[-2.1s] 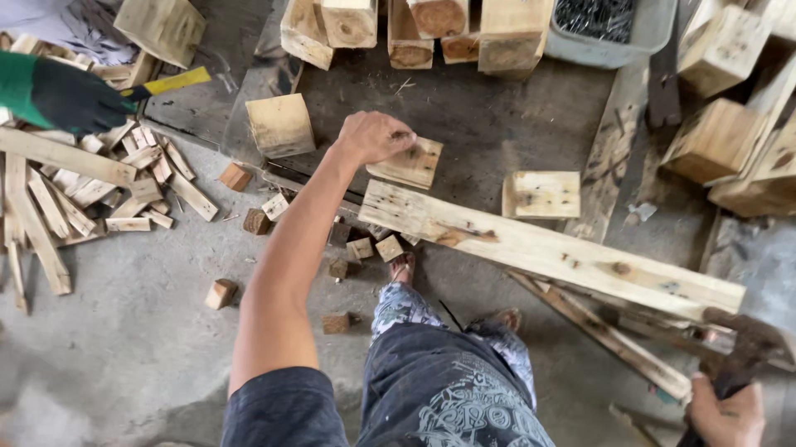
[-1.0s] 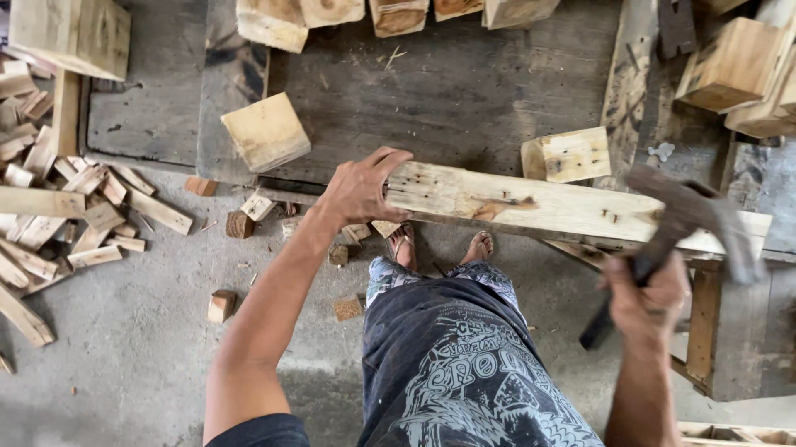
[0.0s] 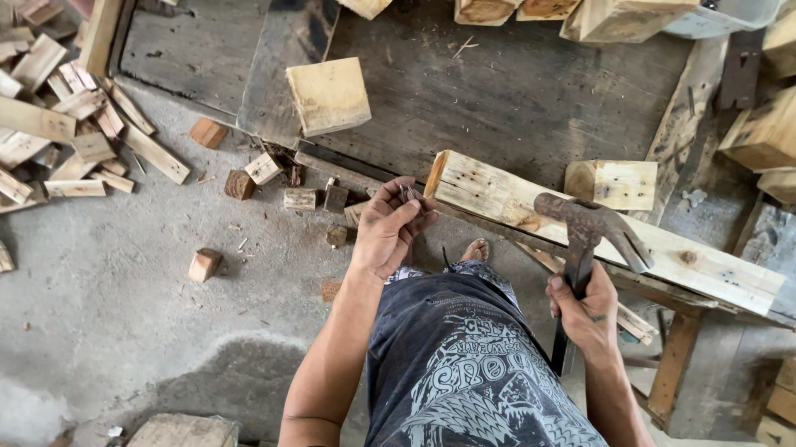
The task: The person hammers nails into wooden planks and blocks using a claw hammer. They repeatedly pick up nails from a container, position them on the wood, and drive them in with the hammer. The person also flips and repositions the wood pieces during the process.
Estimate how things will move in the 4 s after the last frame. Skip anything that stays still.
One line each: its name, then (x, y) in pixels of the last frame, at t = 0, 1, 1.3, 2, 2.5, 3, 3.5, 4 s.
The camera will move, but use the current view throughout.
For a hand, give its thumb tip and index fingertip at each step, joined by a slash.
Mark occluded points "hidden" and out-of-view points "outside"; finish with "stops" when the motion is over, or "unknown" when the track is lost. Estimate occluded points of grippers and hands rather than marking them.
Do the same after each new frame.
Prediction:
claw hammer: (581, 255) (545, 269) (543, 264) (507, 243) (525, 245) (610, 252) (614, 218) (610, 215)
long wooden plank: (616, 238) (616, 238) (616, 238) (616, 238) (616, 238) (588, 235) (566, 242) (559, 244)
steel nail: (408, 195) (459, 200) (462, 203) (461, 205) (465, 207) hidden hidden hidden
left hand: (411, 199)/(411, 186) (448, 201)/(445, 191) (452, 199)/(452, 192) (454, 206)/(459, 198) (458, 209)/(465, 199) (437, 219)/(450, 152) (405, 229)/(424, 159) (401, 227)/(411, 164)
right hand: (554, 278)/(563, 274) (520, 288)/(533, 287) (519, 286)/(532, 286) (507, 275)/(516, 275) (517, 271)/(531, 255) (578, 266)/(595, 256) (588, 237)/(613, 240) (584, 234)/(609, 232)

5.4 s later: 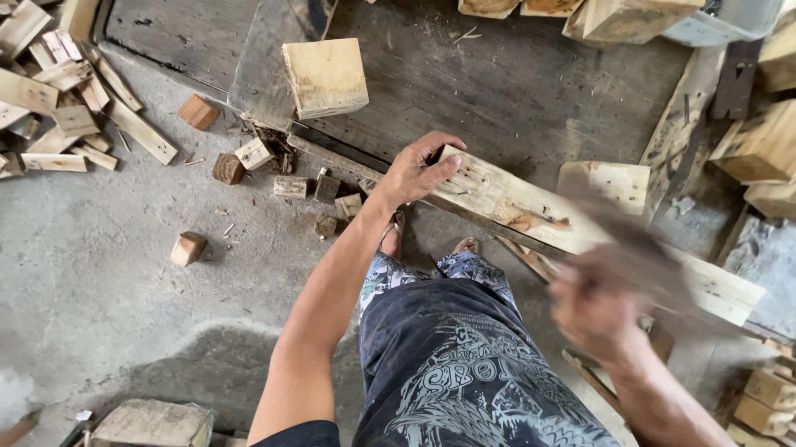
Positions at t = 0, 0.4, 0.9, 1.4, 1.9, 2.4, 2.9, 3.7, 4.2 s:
claw hammer: (628, 248) (722, 351) (615, 234) (626, 237) (590, 216) (613, 233) (624, 221) (688, 282) (640, 272)
long wooden plank: (585, 236) (590, 231) (585, 222) (584, 214) (578, 222) (580, 219) (586, 223) stops
left hand: (459, 162)/(461, 150) (462, 161)/(467, 143) (468, 129)/(468, 143) (481, 150)/(491, 134) (475, 158)/(483, 141) (478, 156)/(480, 137) (477, 162)/(477, 146) stops
right hand: (544, 260)/(558, 253) (692, 331)/(700, 306) (587, 264)/(593, 251) (598, 260)/(607, 248) (560, 245)/(572, 240) (585, 261)/(587, 244) (594, 266)/(596, 252) (549, 253)/(562, 264) (545, 246)/(563, 236)

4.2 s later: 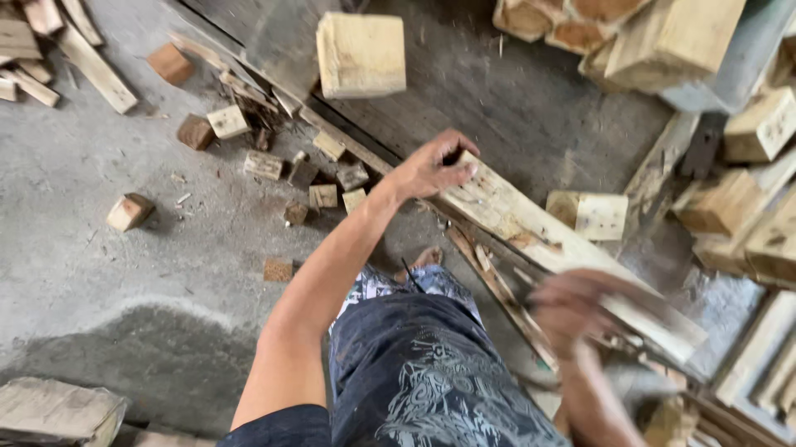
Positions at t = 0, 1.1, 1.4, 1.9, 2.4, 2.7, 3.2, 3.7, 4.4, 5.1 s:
claw hammer: (616, 304) (532, 239) (692, 324) (570, 247) (543, 253) (523, 315) (532, 371) (464, 314) (511, 358) (415, 256)
long wooden plank: (566, 252) (574, 255) (571, 248) (582, 251) (569, 249) (568, 259) (552, 258) (544, 256) (572, 247) (550, 260)
wooden block with nail holes: hidden hidden hidden (486, 193) (479, 209) hidden hidden hidden hidden hidden
left hand: (477, 174)/(477, 158) (483, 172)/(488, 155) (479, 168)/(481, 157) (497, 130)/(509, 148) (461, 227)/(480, 134) (424, 234)/(452, 145) (382, 194)/(410, 130) (379, 181)/(412, 118) (402, 200)/(430, 136) (389, 206)/(417, 138)
right hand: (531, 267)/(548, 260) (508, 267)/(522, 251) (710, 329)/(725, 320) (545, 272)/(556, 269) (517, 276)/(530, 270) (509, 334)/(501, 323) (523, 366)/(525, 360) (452, 313)/(458, 313) (492, 340)/(498, 340) (410, 256)/(413, 256)

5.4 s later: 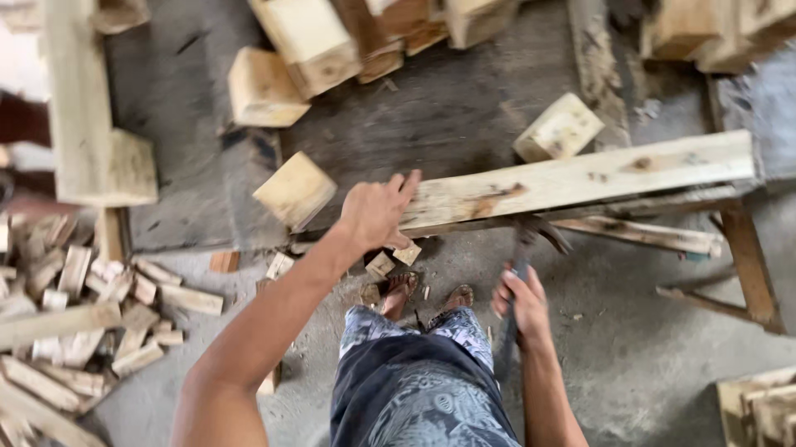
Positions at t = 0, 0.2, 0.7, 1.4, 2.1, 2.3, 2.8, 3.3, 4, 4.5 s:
claw hammer: (520, 267) (558, 294) (554, 310) (580, 292) (539, 206) (532, 199) (570, 203) (582, 207) (620, 192) (522, 277)
long wooden plank: (578, 179) (560, 179) (563, 180) (558, 185) (555, 194) (553, 195) (576, 196) (597, 191) (588, 190) (588, 193)
wooden block with nail holes: hidden (399, 206) hidden hidden hidden hidden hidden (422, 213) (442, 200) (458, 190)
left hand: (406, 249)/(404, 176) (418, 163)/(425, 165) (433, 180)/(429, 174) (407, 180)/(406, 187) (401, 183)/(400, 185) (397, 179)/(397, 180) (426, 182)/(424, 187) (391, 175)/(440, 181) (439, 194)/(439, 184) (431, 197)/(431, 188)
right hand: (511, 275)/(509, 266) (546, 307)/(545, 296) (546, 326)/(542, 313) (556, 299)/(562, 290) (532, 221)/(551, 204) (523, 226)/(542, 209) (551, 222)/(573, 203) (568, 226)/(596, 196) (584, 223)/(614, 201) (509, 295)/(522, 291)

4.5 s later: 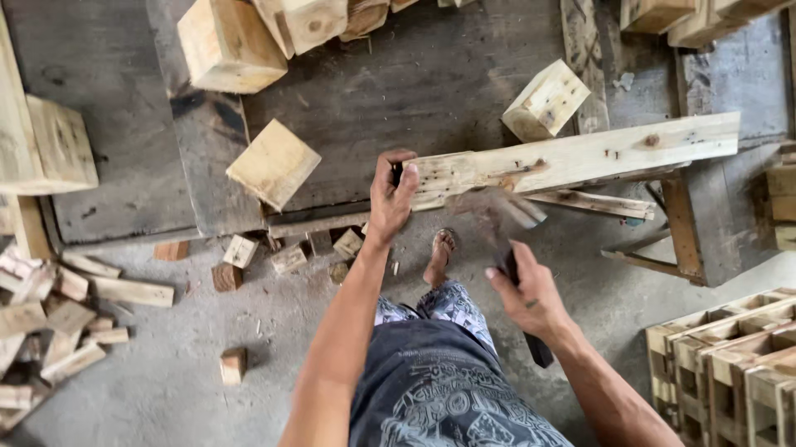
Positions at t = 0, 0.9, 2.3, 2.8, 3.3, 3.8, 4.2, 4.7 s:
claw hammer: (504, 246) (690, 279) (581, 140) (568, 135) (581, 117) (598, 123) (605, 128) (606, 121)
long wooden plank: (572, 160) (571, 153) (542, 156) (516, 168) (531, 158) (531, 168) (544, 171) (558, 163)
steel nail: hidden hidden hidden hidden hidden hidden (370, 250) (416, 164)
left hand: (414, 166)/(412, 157) (411, 156)/(410, 148) (379, 158)/(386, 151) (330, 159)/(342, 162) (358, 167)/(346, 160) (496, 202)/(484, 179) (384, 244)/(378, 245) (416, 164)/(420, 159)
right hand: (492, 264)/(503, 259) (557, 269)/(568, 258) (557, 166)/(575, 151) (559, 148)/(584, 134) (569, 147)/(592, 142) (585, 153)/(608, 156) (589, 157)/(615, 155) (588, 150)/(614, 147)

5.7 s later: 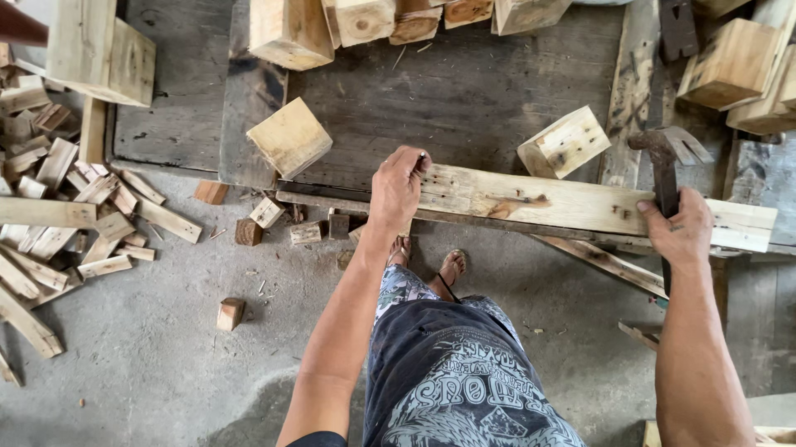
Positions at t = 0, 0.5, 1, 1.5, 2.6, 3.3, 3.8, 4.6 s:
claw hammer: (665, 184) (661, 184) (531, 167) (542, 188) (514, 202) (548, 201) (639, 188) (545, 222)
long wooden plank: (591, 207) (589, 208) (589, 208) (589, 208) (574, 208) (578, 210) (577, 211) (583, 210)
steel nail: (422, 161) (425, 169) (435, 174) (434, 175) hidden hidden hidden hidden
left hand: (416, 164)/(422, 161) (427, 170)/(427, 170) (436, 177)/(433, 173) (454, 204)/(427, 151) (444, 237)/(435, 171) (441, 240)/(435, 176) (443, 241)/(439, 178) (445, 240)/(441, 174)
right hand: (637, 200)/(666, 207) (627, 221)/(634, 206) (524, 203)/(530, 181) (530, 210)/(537, 194) (519, 237)/(530, 218) (540, 243)/(551, 228) (595, 253)/(604, 232) (543, 265)/(562, 242)

